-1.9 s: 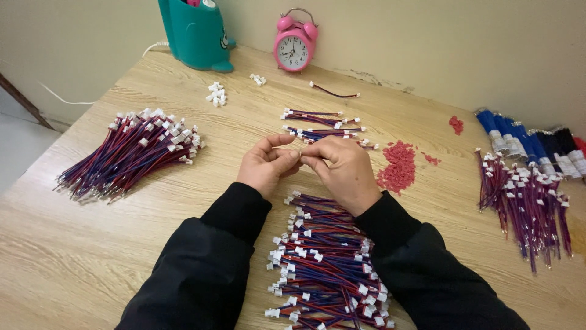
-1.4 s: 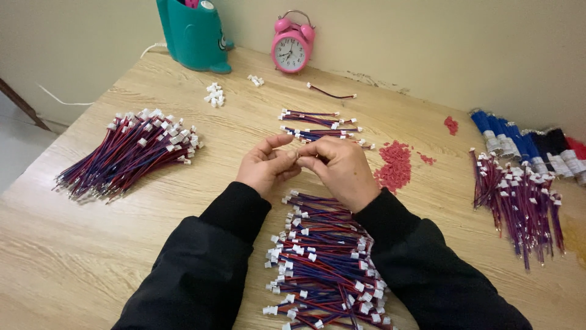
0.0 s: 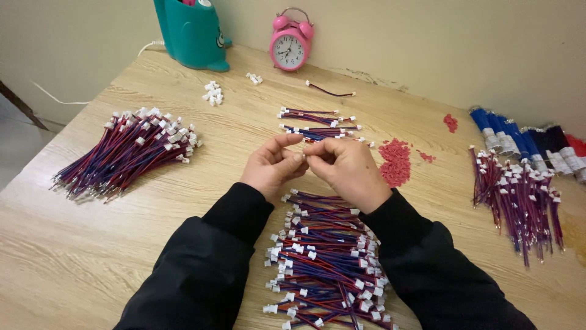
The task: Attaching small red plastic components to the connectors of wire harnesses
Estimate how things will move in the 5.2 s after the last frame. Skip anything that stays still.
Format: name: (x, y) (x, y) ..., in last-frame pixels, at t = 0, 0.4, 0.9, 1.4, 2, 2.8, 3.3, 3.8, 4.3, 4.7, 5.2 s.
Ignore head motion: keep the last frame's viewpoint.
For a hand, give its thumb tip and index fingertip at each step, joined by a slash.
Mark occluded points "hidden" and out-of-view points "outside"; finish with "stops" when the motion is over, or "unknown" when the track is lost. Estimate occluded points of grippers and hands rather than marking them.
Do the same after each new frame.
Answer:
red and blue wire harness: (304, 157) (320, 182) hidden hidden hidden hidden hidden hidden hidden hidden hidden
red and blue wire harness: hidden hidden (324, 146) (314, 145) (318, 149) (320, 150) (318, 152) (319, 161) (305, 160) (304, 154) (307, 154)
left hand: (303, 156)/(300, 139) (302, 163)/(301, 148) (297, 166)/(295, 148) (289, 150)/(283, 136) (291, 155)/(291, 147) (291, 156)/(293, 148) (290, 158)/(292, 150) (295, 155)/(294, 149) (296, 150)/(292, 143) stops
right hand: (312, 162)/(304, 154) (335, 144)/(330, 135) (333, 155)/(336, 150) (332, 147)/(335, 146) (451, 186)/(444, 178) (448, 183)/(441, 172) (438, 183)/(441, 177) (396, 161)/(398, 158) (315, 169)/(314, 150) (308, 158)/(303, 152) (301, 159)/(306, 147)

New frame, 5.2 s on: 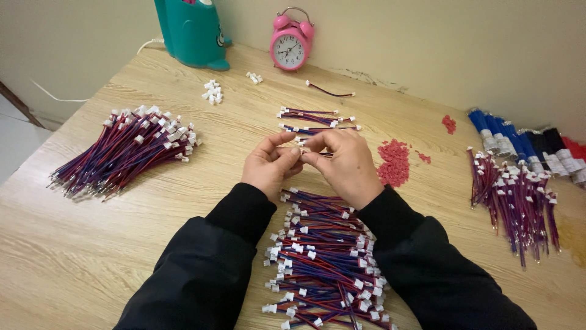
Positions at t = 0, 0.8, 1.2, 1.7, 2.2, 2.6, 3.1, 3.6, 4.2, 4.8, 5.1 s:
red and blue wire harness: (307, 151) (302, 151) (302, 150) (327, 176) (326, 183) (328, 204) hidden hidden hidden hidden hidden
red and blue wire harness: hidden hidden hidden hidden (339, 155) (339, 155) (323, 155) (328, 164) (328, 167) (322, 174) (321, 171)
left hand: (298, 151)/(293, 137) (297, 149)/(291, 131) (295, 144)/(289, 125) (300, 167)/(304, 165) (296, 167)/(308, 160) (305, 185)/(311, 181) (302, 162)/(298, 150) (293, 159)/(296, 156) (295, 159)/(297, 157) (295, 158)/(297, 156) (293, 155)/(294, 153)
right hand: (300, 156)/(305, 144) (306, 156)/(302, 150) (304, 155)/(300, 146) outside outside (368, 210)/(370, 214) (328, 156)/(331, 151) (434, 152)/(426, 145) (433, 160)/(427, 159) (430, 159)/(431, 156) (437, 155)/(437, 158)

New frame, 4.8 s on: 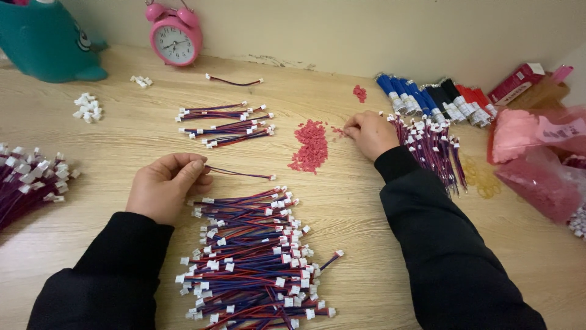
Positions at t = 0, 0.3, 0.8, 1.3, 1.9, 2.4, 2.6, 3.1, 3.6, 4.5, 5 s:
red and blue wire harness: (238, 173) (236, 171) (228, 165) (200, 156) (204, 150) (209, 154) (208, 155) (199, 156) stops
left hand: (201, 164)/(204, 160) (198, 161)/(201, 158) (197, 156)/(192, 147) (195, 149)/(187, 141) (197, 151)/(188, 141) (197, 151)/(188, 140) (199, 152)/(189, 140) (196, 152)/(186, 139) (196, 153)/(189, 138) (192, 152)/(184, 139) (192, 150)/(188, 138)
right hand: (346, 131)/(347, 128) (351, 126)/(353, 128) (247, 161)/(241, 144) (197, 161)/(188, 158) (193, 159)/(184, 144) (194, 162)/(193, 158) (193, 161)/(195, 159) (190, 160)/(185, 156) stops

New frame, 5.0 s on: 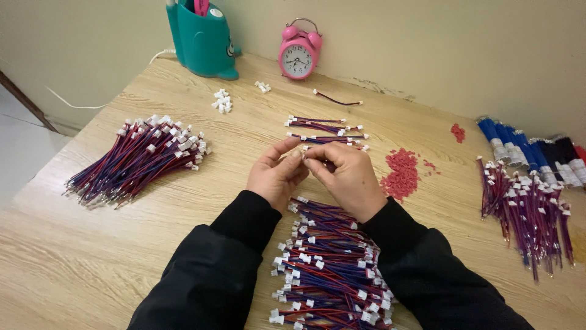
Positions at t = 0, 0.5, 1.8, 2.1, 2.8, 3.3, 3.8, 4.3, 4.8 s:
red and blue wire harness: (304, 157) (303, 158) (318, 203) (318, 203) (318, 203) (318, 203) hidden hidden hidden
red and blue wire harness: hidden hidden hidden hidden (326, 156) (313, 155) (324, 159) (333, 170) (334, 170)
left hand: (299, 153)/(296, 141) (299, 154)/(295, 141) (294, 176)/(301, 150) (295, 172)/(298, 150) (295, 163)/(292, 146) (294, 156)/(296, 150) (307, 159)/(298, 138) (302, 166)/(303, 158) (302, 166)/(304, 158)
right hand: (306, 162)/(303, 156) (305, 159)/(300, 155) (340, 159)/(340, 151) (329, 155)/(332, 152) (334, 147)/(336, 145) (321, 159)/(319, 154) (341, 161)/(338, 158) (431, 163)/(432, 159) (434, 173)/(438, 173)

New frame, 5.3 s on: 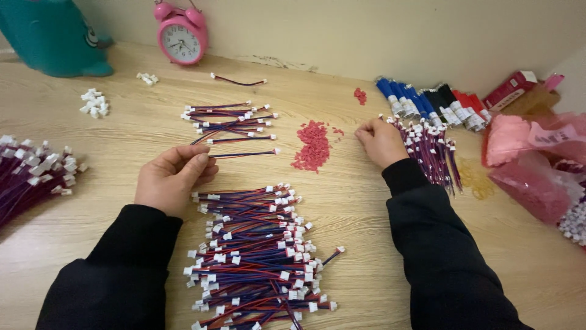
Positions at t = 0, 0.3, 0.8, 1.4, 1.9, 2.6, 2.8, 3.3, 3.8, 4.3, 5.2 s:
red and blue wire harness: (243, 154) (240, 151) (211, 153) (204, 153) (203, 152) (201, 152) (202, 152) (204, 152) (203, 154) (236, 194) hidden
left hand: (206, 157)/(206, 149) (206, 155)/(206, 146) (206, 152)/(206, 145) (204, 153)/(195, 142) (204, 153)/(194, 139) (203, 152)/(194, 138) (203, 151)/(194, 137) (206, 153)/(196, 136) (206, 154)/(197, 137) (201, 173)/(206, 148) (203, 166)/(198, 131)
right hand: (357, 133)/(360, 131) (332, 122)/(329, 121) (217, 151)/(218, 139) (204, 152)/(197, 146) (201, 152)/(199, 148) (195, 153)/(194, 152) (201, 153)/(196, 149) (204, 151)/(204, 149) (206, 153)/(200, 149) (240, 143)/(241, 136) (236, 146)/(240, 141)

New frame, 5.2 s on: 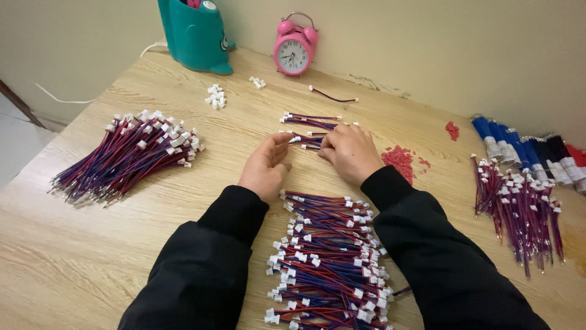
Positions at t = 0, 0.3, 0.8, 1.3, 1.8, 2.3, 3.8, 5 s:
red and blue wire harness: (313, 148) (308, 159) (325, 155) (327, 167) (301, 153) (300, 155) (304, 158) hidden
left hand: (288, 166)/(292, 133) (299, 160)/(299, 148) (296, 168)/(299, 156) (298, 160)/(297, 151) (291, 155)/(291, 148) (295, 154)/(288, 142) (301, 159)/(293, 137) (270, 155)/(268, 137)
right hand: (321, 154)/(325, 150) (314, 160)/(320, 157) (429, 173)/(431, 170) (406, 153)/(411, 153) (308, 157)/(307, 148) (303, 161)/(301, 150) (311, 159)/(306, 151) (303, 147)/(309, 144)

